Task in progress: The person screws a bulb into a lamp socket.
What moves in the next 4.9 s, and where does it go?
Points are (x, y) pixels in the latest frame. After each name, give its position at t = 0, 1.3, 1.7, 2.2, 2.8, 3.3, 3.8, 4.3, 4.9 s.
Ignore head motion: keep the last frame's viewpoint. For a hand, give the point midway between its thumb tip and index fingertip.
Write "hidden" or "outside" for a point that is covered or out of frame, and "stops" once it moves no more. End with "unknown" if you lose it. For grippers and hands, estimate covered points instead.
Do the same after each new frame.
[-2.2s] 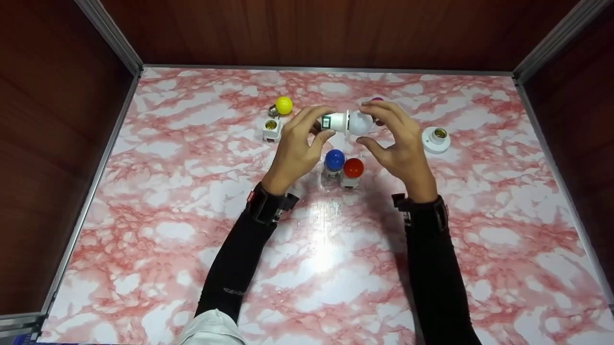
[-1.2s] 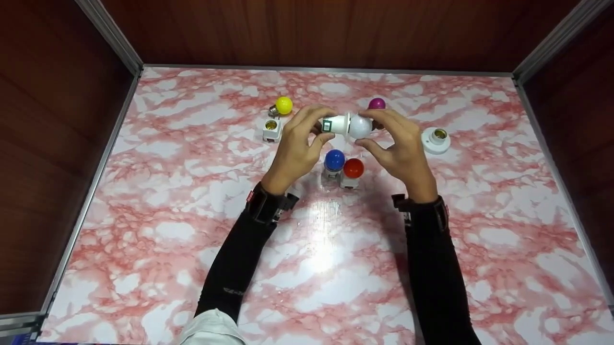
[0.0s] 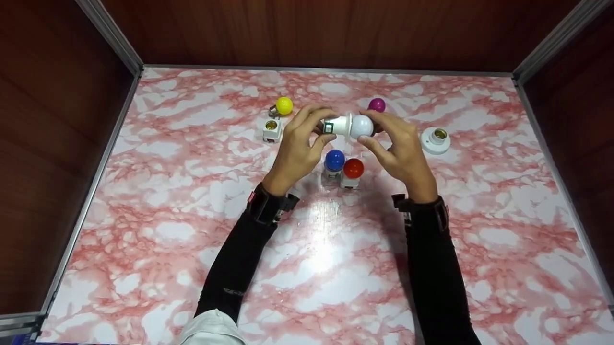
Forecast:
white light bulb: (361, 127) (359, 126) (359, 126) (359, 127) (358, 126) (353, 125) (344, 130) (336, 138) (325, 144)
white plug-in lamp socket with green switch: (337, 126) (334, 124) (335, 124) (335, 126) (333, 126) (329, 128) (324, 136) (321, 145) (315, 152)
left hand: (342, 121) (340, 119) (340, 121) (341, 122) (340, 121) (339, 124) (335, 134) (328, 143) (322, 150)
right hand: (365, 122) (362, 125) (362, 125) (363, 125) (365, 123) (365, 121) (358, 127) (374, 123) (426, 121)

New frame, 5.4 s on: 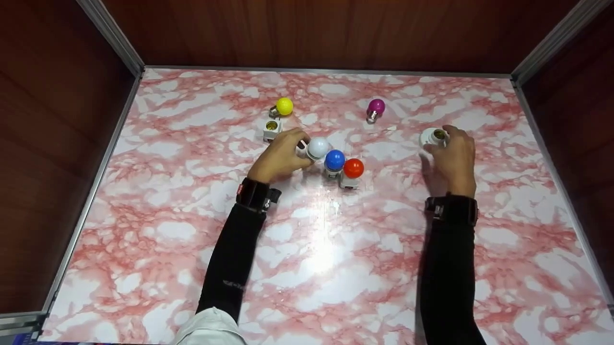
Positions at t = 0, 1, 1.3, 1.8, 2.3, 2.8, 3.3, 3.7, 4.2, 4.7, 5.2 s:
white plug-in lamp socket with green switch: (310, 154) (313, 167) stops
round white lamp socket base: (435, 138) (435, 138) (435, 139) (433, 140) (433, 140) (433, 140) (433, 141) (434, 139) (434, 140) (430, 138) (432, 121)
left hand: (316, 152) (316, 160) (315, 162) (315, 164) (309, 157) (301, 121) (296, 104) (299, 110) (291, 115) (294, 108) (298, 95)

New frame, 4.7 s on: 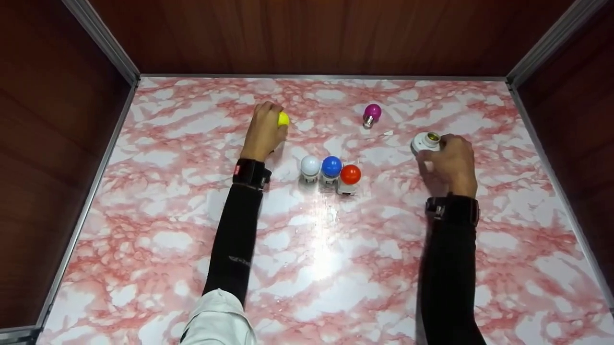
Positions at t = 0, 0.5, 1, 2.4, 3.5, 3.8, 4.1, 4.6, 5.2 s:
yellow light bulb: (282, 120) (282, 110) (295, 113) (333, 124) stops
round white lamp socket base: (426, 144) (427, 126) (413, 120) (362, 128) (361, 124) stops
left hand: (290, 115) (294, 102) (300, 100) (333, 113) (336, 113) (336, 113) (338, 114) (339, 114) (336, 110)
right hand: (431, 144) (432, 125) (420, 119) (368, 124) (369, 123) stops

